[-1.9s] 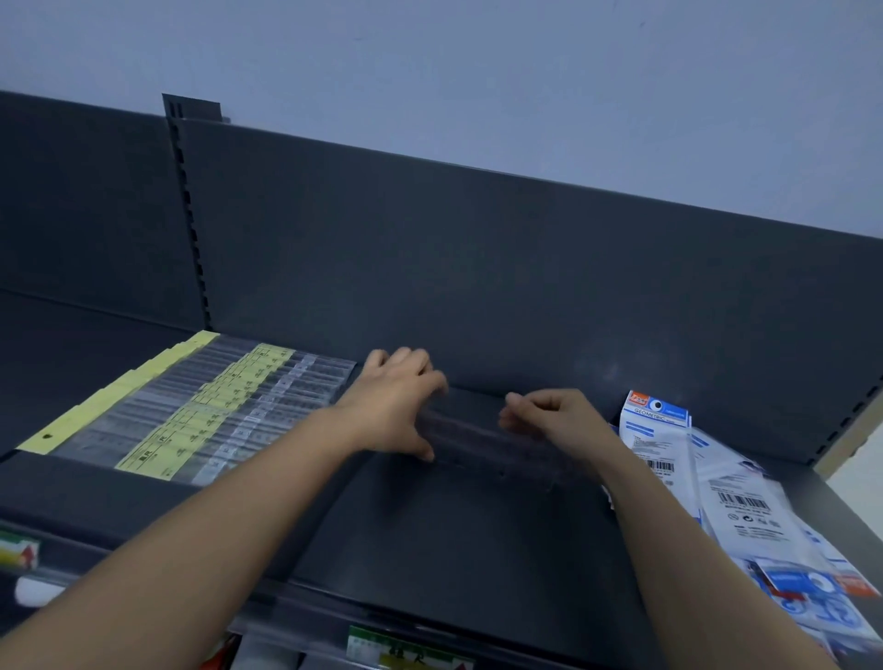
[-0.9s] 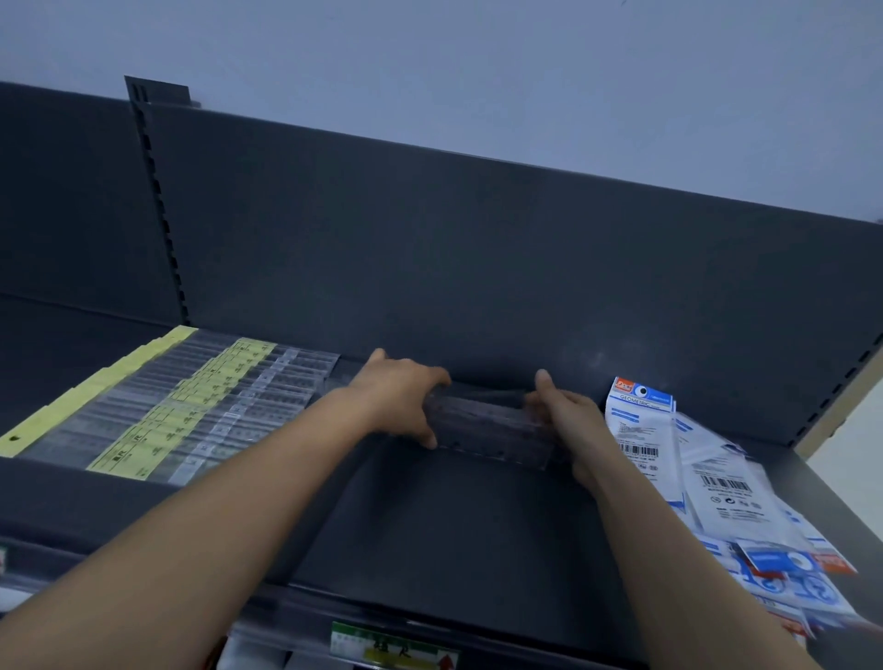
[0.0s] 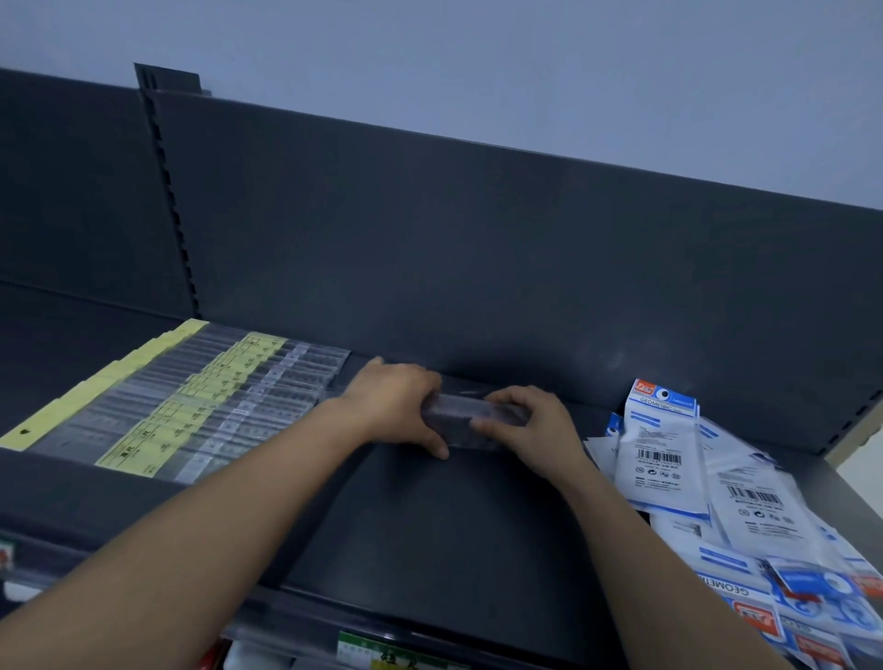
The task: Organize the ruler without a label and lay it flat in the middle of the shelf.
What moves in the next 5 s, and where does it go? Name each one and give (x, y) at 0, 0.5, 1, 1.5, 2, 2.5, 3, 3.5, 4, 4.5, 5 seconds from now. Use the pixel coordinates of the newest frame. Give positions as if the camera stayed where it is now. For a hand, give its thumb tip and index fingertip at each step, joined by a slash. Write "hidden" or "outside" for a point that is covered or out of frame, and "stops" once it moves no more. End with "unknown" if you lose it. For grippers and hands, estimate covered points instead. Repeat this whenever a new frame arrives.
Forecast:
stack of clear unlabeled rulers: (458, 421) (458, 426) (462, 440) (466, 435) (453, 427) (448, 424) (445, 421) (444, 413) (451, 417) (448, 412) (460, 398)
single clear ruler: (466, 407) (496, 364) (471, 403) hidden hidden hidden hidden hidden hidden hidden hidden
left hand: (450, 452)/(430, 400) (435, 451)/(434, 369) (434, 462)/(450, 400) (446, 461)/(447, 393) (446, 447)/(417, 384) (432, 441)/(416, 392) (427, 443)/(415, 373) (387, 431)/(381, 392) (401, 432)/(397, 361) (389, 430)/(398, 377) (406, 402)/(405, 357)
right hand: (467, 425)/(482, 406) (531, 388)/(536, 386) (493, 407)/(496, 409) (510, 383)/(501, 396) (521, 391)/(503, 398) (519, 392)/(502, 390) (467, 425)/(495, 380) (486, 445)/(501, 386) (514, 445)/(531, 382) (501, 437)/(524, 380) (505, 404)/(529, 382)

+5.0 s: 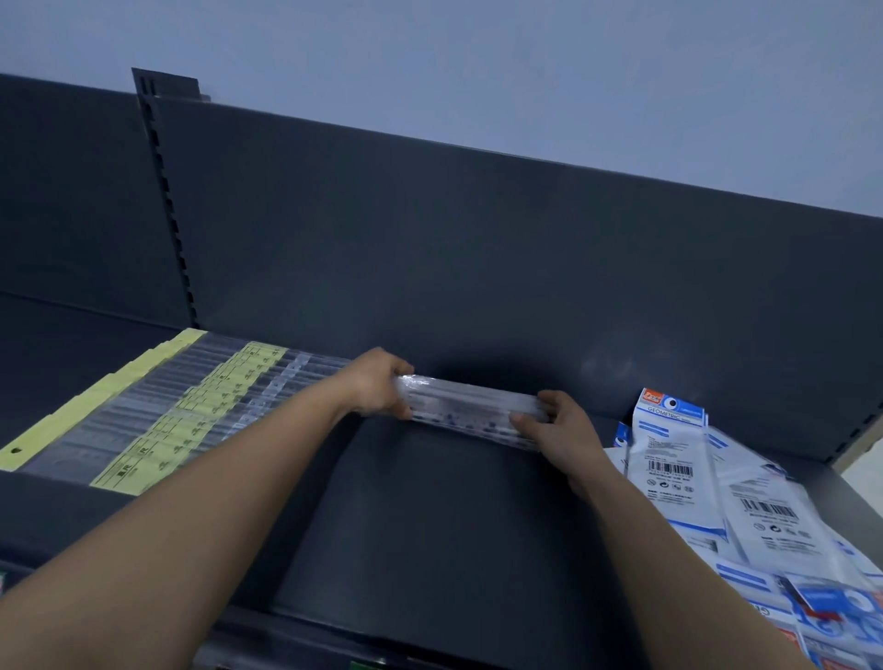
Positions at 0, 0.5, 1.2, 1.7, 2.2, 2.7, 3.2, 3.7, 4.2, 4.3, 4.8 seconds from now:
stack of clear unlabeled rulers: (466, 409) (467, 407) (464, 425) (455, 432) (452, 434) (451, 440) (453, 450) (455, 461) (451, 474) (453, 477) (449, 470)
left hand: (412, 413)/(409, 367) (419, 407)/(424, 367) (455, 439)/(439, 383) (447, 429)/(435, 393) (437, 442)/(421, 390) (434, 462)/(419, 400) (432, 501)/(417, 429) (435, 522)/(416, 447) (434, 552)/(415, 468) (434, 561)/(414, 472) (391, 422)/(360, 373)
right hand: (512, 415)/(536, 392) (517, 422)/(539, 379) (500, 428)/(514, 399) (487, 429)/(503, 401) (486, 439)/(499, 409) (486, 459)/(503, 423) (490, 493)/(504, 447) (486, 525)/(500, 471) (500, 546)/(508, 490) (499, 551)/(512, 492) (527, 455)/(545, 423)

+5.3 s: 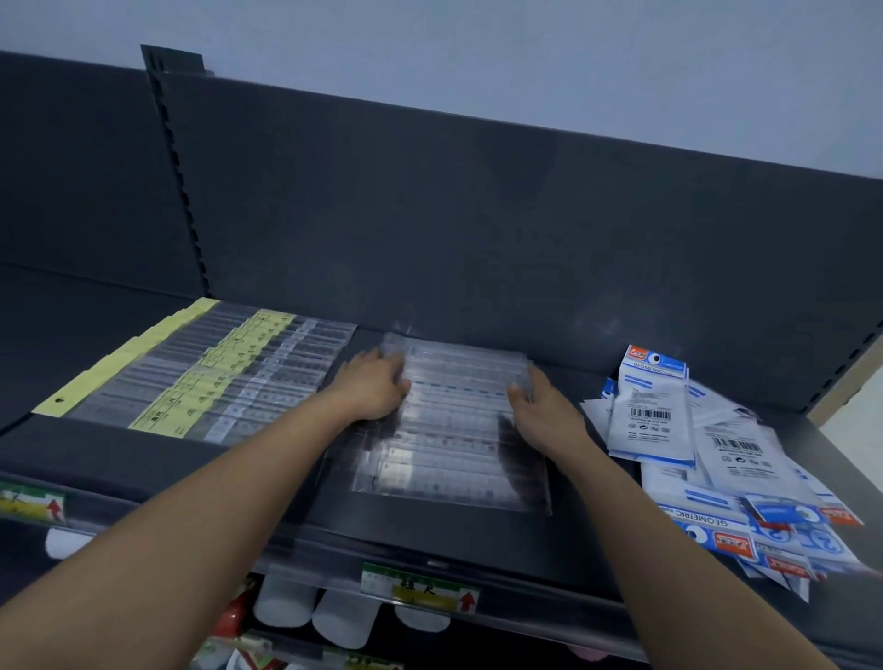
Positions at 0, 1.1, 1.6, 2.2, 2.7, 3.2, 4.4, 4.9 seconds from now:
left hand: (406, 378)/(395, 366) (427, 365)/(425, 361) (425, 358)/(437, 347) (449, 368)/(461, 355) (420, 350)/(423, 354) (433, 352)/(437, 353) (436, 349)/(420, 351) (405, 341)/(401, 342)
right hand: (511, 383)/(524, 366) (479, 374)/(485, 344) (478, 371)/(481, 351) (478, 377)/(477, 367) (477, 381)/(480, 373) (478, 384)/(479, 375) (481, 369)/(483, 366) (482, 370)/(481, 365)

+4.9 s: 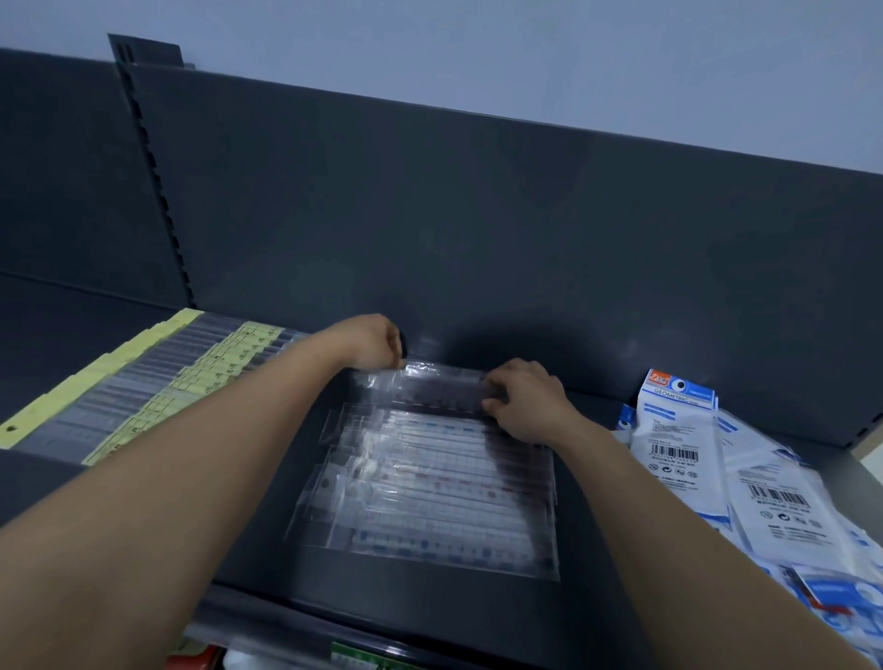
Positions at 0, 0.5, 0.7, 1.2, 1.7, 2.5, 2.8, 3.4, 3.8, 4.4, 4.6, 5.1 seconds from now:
left hand: (400, 361)/(396, 362) (428, 394)/(420, 361) (437, 410)/(416, 366) (430, 409)/(425, 374) (424, 402)/(423, 378) (436, 457)/(416, 414) (430, 443)/(419, 422) (426, 418)/(444, 391) (445, 428)/(455, 394) (428, 421)/(407, 382) (426, 420)/(406, 395) (420, 416)/(406, 379)
right hand: (484, 395)/(484, 388) (495, 390)/(494, 353) (500, 398)/(500, 370) (498, 409)/(499, 396) (528, 423)/(516, 419) (490, 430)/(514, 429) (487, 418)/(521, 395) (519, 406)/(516, 377) (520, 406)/(514, 398) (541, 414)/(535, 418) (539, 418)/(535, 395) (530, 419)/(521, 422)

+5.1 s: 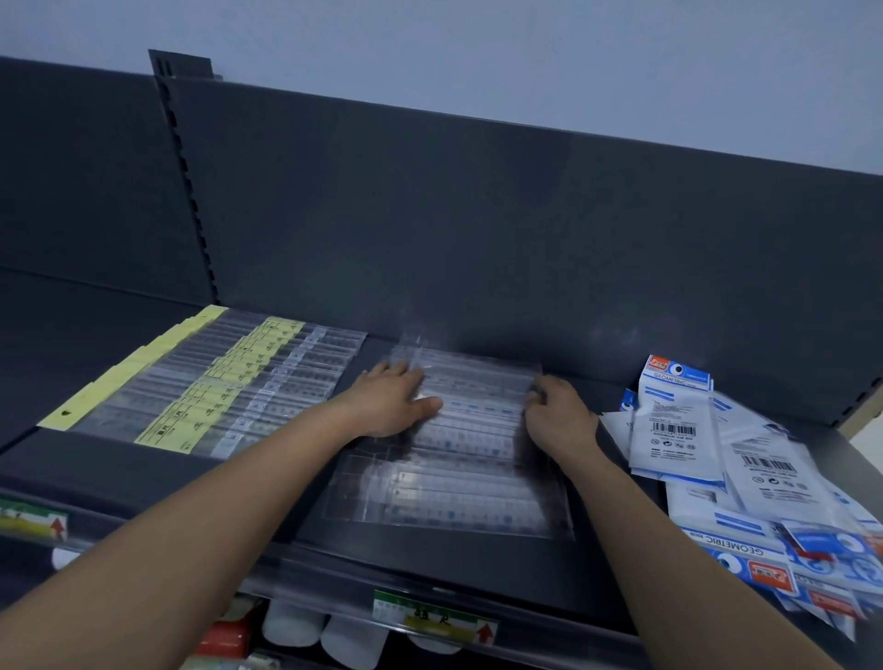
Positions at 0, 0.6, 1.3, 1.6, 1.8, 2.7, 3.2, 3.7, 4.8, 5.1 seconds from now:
stack of clear unlabeled rulers: (462, 445) (461, 444) (461, 440) (461, 444) (459, 446) (465, 457) (461, 458) (462, 463) (458, 458) (455, 455)
left hand: (439, 399)/(423, 367) (445, 395)/(437, 376) (459, 471)/(440, 405) (454, 486)/(434, 414) (444, 487)/(434, 419) (440, 431)/(398, 435) (412, 392)/(386, 354) (423, 417)/(416, 365) (407, 436)/(393, 379) (422, 479)/(412, 414)
right hand: (539, 402)/(532, 405) (519, 385)/(520, 399) (498, 439)/(515, 405) (494, 455)/(512, 417) (494, 469)/(512, 425) (498, 432)/(509, 422) (519, 416)/(533, 394) (528, 408)/(535, 387) (556, 401)/(531, 409) (497, 463)/(514, 427)

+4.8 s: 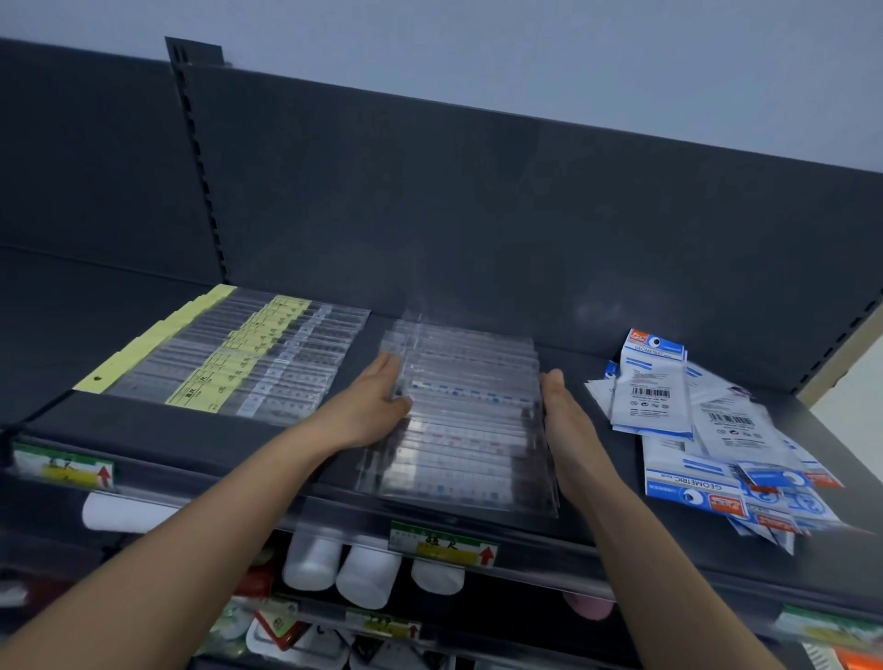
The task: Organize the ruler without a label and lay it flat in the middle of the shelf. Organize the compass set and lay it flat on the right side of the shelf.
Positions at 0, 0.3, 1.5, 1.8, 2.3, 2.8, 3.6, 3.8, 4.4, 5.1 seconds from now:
blue and white geometry set packet: (651, 384) (651, 384) (676, 375) (658, 372) (723, 344) (742, 367) (747, 357) (743, 344) (734, 392) (738, 396)
blue and white geometry set packet: hidden hidden hidden hidden (640, 415) (625, 393) (736, 383) (774, 374) (773, 424) (769, 418)
blue and white geometry set packet: hidden hidden hidden hidden hidden hidden (605, 389) (651, 381) (760, 337) (797, 419)
left hand: (413, 397)/(399, 348) (429, 433)/(417, 379) (725, 417)/(667, 394) (654, 412)/(633, 387) (700, 357)/(706, 340) (649, 402)/(616, 378) (711, 393)/(740, 379) (654, 383)/(641, 357) (720, 312)/(729, 310) (717, 426)/(644, 366)
right hand: (547, 363)/(524, 375) (494, 420)/(509, 392) (713, 431)/(713, 409) (706, 447)/(709, 396) (711, 351)/(699, 372) (734, 377)/(731, 371) (726, 353)/(699, 370) (742, 385)/(739, 375) (745, 417)/(755, 408) (755, 405)/(771, 406)

